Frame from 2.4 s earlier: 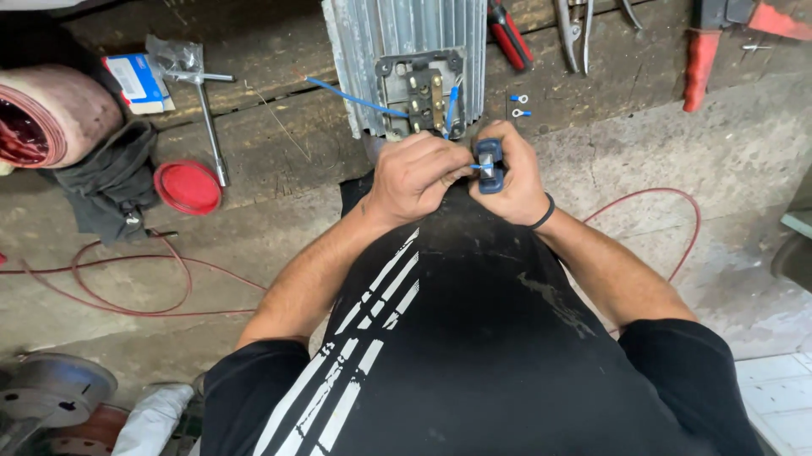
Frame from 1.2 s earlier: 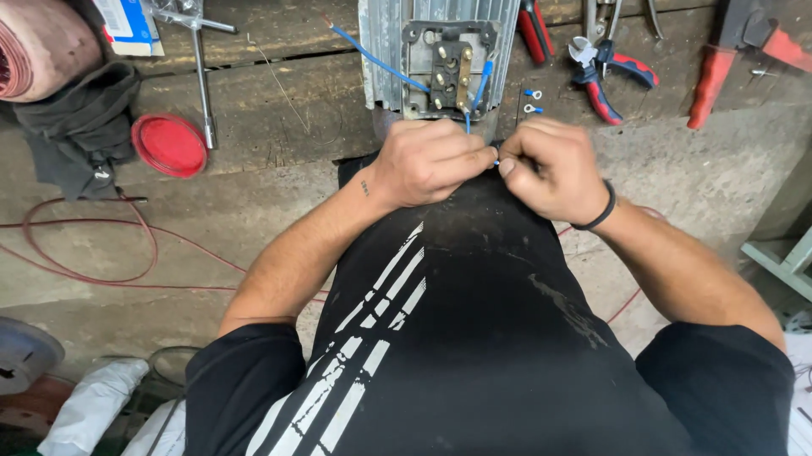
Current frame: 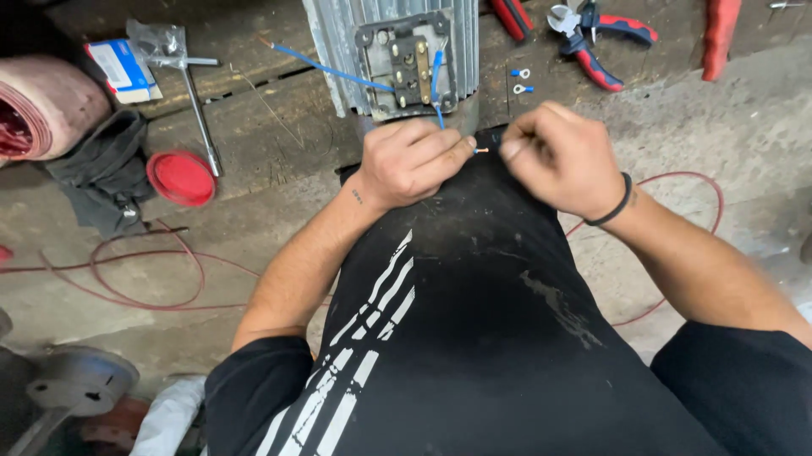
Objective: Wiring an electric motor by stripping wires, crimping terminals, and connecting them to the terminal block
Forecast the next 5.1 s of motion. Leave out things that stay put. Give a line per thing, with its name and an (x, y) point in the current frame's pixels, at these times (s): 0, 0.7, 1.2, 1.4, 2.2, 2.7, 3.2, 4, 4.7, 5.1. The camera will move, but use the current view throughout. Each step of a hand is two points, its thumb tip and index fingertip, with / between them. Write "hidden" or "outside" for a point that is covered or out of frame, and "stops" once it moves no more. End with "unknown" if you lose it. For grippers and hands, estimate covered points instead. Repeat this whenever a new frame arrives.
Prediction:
orange-handled crimping tool: (723, 25) (723, 25) (723, 25) (723, 25) (723, 25) (723, 25) (723, 25) (723, 25) outside outside
blue ring terminal: (520, 72) (520, 72) (518, 89) (502, 147) (495, 144) (488, 145) (480, 143) (495, 139) (476, 145) (476, 145)
left hand: (447, 175)/(468, 146) (472, 149)/(469, 144) (468, 150)/(473, 139) (455, 162)/(477, 139) (455, 159)/(473, 140) (458, 157)/(473, 139) (456, 156)/(473, 140) (474, 148)/(471, 133) (433, 174)/(417, 153) (426, 170)/(435, 159)
right hand: (505, 137)/(506, 138) (546, 95)/(546, 79) (516, 91)/(520, 85) (507, 149)/(507, 141) (500, 144)/(504, 136) (496, 144)/(498, 138) (489, 143)/(488, 138) (798, 8)/outside (784, 20)/outside (757, 37)/(746, 35)

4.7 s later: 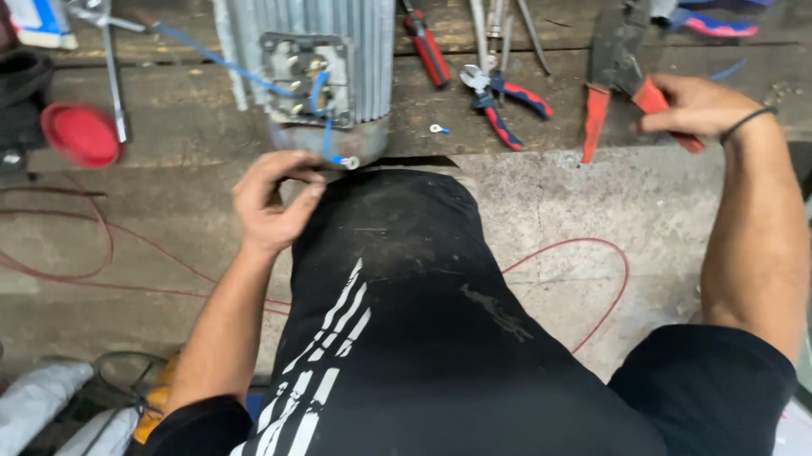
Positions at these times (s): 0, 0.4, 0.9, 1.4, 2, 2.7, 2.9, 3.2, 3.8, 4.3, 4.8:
orange-handled crimping tool: (624, 82) (588, 93) (425, 228) (377, 227) (348, 227) (346, 224) (336, 221) (339, 220) (338, 216) (340, 211) (336, 219)
blue ring terminal: (346, 162) (346, 162) (330, 171) (355, 169) (342, 170) (340, 173) (339, 170) (339, 167) (344, 166) (334, 165) (329, 163)
short blue motor wire: (326, 138) (326, 138) (316, 121) (323, 120) (317, 117) (311, 126) (314, 124) (311, 123) (307, 122) (304, 121) (306, 113)
left hand: (318, 181)/(305, 158) (304, 173)/(314, 166) (308, 158)/(338, 160) (340, 169)/(351, 165) (332, 168)/(338, 165) (324, 210)/(357, 152) (335, 210)/(355, 166) (330, 207)/(350, 164) (330, 205)/(350, 162) (331, 201)/(348, 161) (328, 197)/(344, 160)
right hand: (641, 126)/(647, 109) (619, 134)/(613, 130) (426, 276)/(454, 215) (365, 270)/(399, 222) (354, 261)/(372, 209) (359, 264)/(386, 219) (358, 262)/(397, 220) (362, 255)/(392, 231) (364, 239)/(380, 247) (363, 237)/(388, 221) (376, 230)/(387, 227)

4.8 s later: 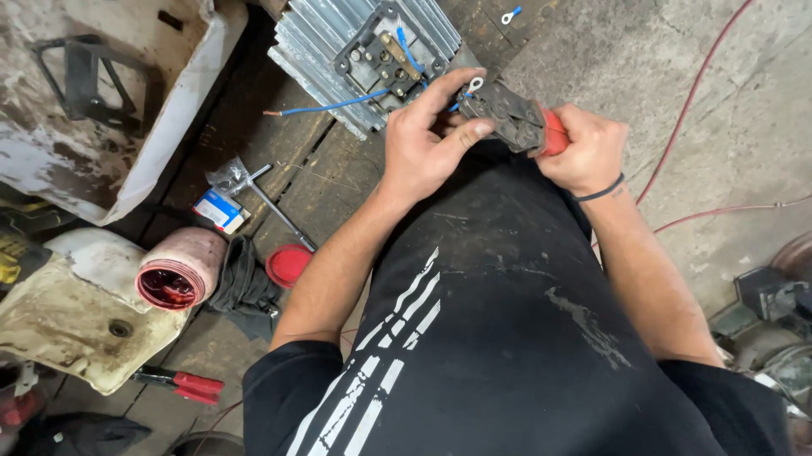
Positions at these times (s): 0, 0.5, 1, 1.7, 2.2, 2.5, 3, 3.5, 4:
orange-handled crimping tool: (520, 123) (524, 109) (584, 138) (557, 107) (526, 116) (527, 111) (530, 108) (529, 106) (523, 93)
blue ring terminal: (471, 89) (473, 101) (479, 90) (479, 90) (484, 94) (488, 90) (483, 92) (479, 102) (473, 89)
short blue motor wire: (419, 70) (418, 66) (451, 96) (451, 96) (436, 78) (429, 68) (429, 71) (431, 70) (426, 65)
left hand: (492, 121)/(478, 77) (499, 122)/(480, 66) (559, 166)/(529, 119) (548, 141)/(523, 112) (470, 112)/(474, 98) (469, 109)/(474, 99) (470, 120)/(468, 101) (516, 134)/(493, 81) (520, 126)/(485, 71)
right hand: (544, 137)/(553, 124) (542, 152)/(556, 87) (615, 160)/(594, 125) (569, 141)/(556, 67) (556, 158)/(534, 84) (555, 152)/(535, 82) (558, 143)/(545, 80) (552, 130)/(561, 64) (553, 102)/(555, 78)

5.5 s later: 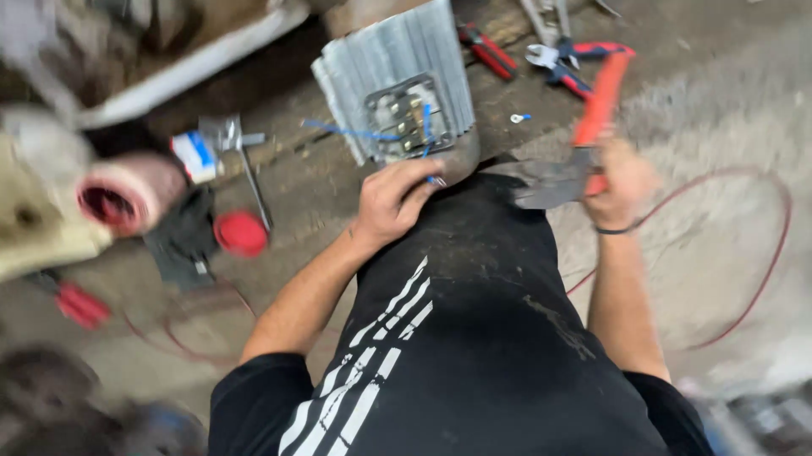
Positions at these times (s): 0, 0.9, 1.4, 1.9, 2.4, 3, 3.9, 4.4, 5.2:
orange-handled crimping tool: (584, 158) (655, 12) stops
blue ring terminal: (435, 180) (410, 183) (396, 185) (387, 162) (380, 150) (399, 149) (402, 158) (404, 154) (404, 165)
short blue motor wire: (428, 146) (404, 163) (401, 161) (390, 163) (385, 156) (416, 143) (415, 159) (416, 156) (416, 164)
left hand: (439, 186)/(440, 169) (384, 186)/(388, 175) (386, 187)/(394, 177) (379, 169)/(375, 154) (369, 159)/(374, 150) (395, 169)/(397, 153) (398, 166)/(379, 163) (396, 163)/(381, 161) (397, 174)/(396, 166)
right hand: (586, 157)/(599, 132) (406, 193)/(395, 179) (410, 190)/(415, 185) (395, 154)/(403, 161) (390, 151)/(385, 143) (458, 148)/(453, 139) outside outside (405, 162)/(414, 148)

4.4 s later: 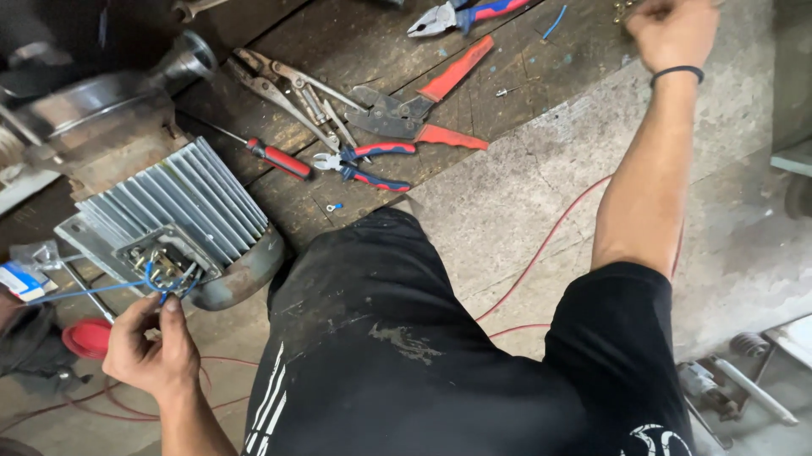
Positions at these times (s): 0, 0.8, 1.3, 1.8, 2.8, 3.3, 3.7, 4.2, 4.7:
blue ring terminal: (165, 295) (184, 295) (184, 293) (188, 303) (179, 300) stops
short blue motor wire: (190, 286) (164, 310) (164, 305) (197, 294) (205, 290) stops
left hand: (167, 299)/(152, 298) (166, 311)/(161, 305) (163, 311)/(156, 309) (193, 306)/(181, 302) (296, 327)/(292, 321) (306, 306)/(306, 297) (316, 297)/(319, 288) (312, 302)/(316, 294) (304, 313)/(310, 304)
right hand: (644, 17)/(643, 20) (146, 316)/(155, 301) (155, 297)/(155, 292) (566, 111)/(567, 101) (616, 40)/(632, 34) (674, 6)/outside unknown

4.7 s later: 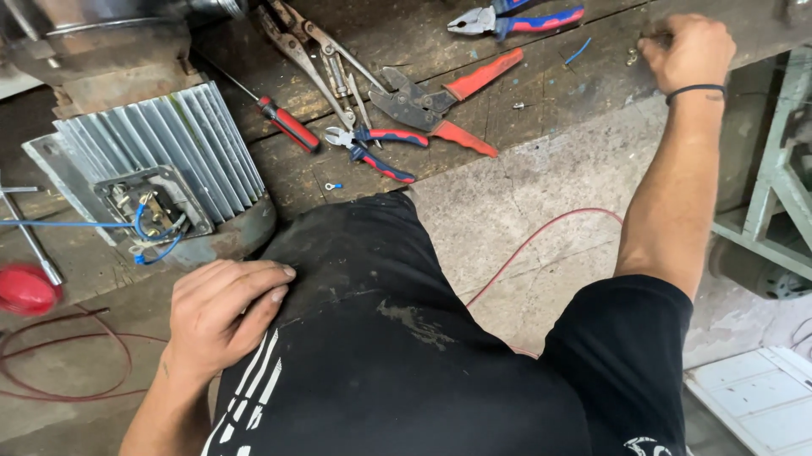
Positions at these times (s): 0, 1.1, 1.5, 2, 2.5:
small brass nut: hidden (154, 235) (114, 222) (114, 225) hidden
left hand: (281, 287)/(289, 278) (30, 298)/(26, 280) (74, 249)/(85, 228) (74, 236)/(94, 225) (26, 262)/(35, 245)
right hand: (641, 44)/(657, 30) (157, 240)/(157, 233) (113, 226)/(131, 204) (130, 218)/(141, 201) (55, 228)/(11, 213)

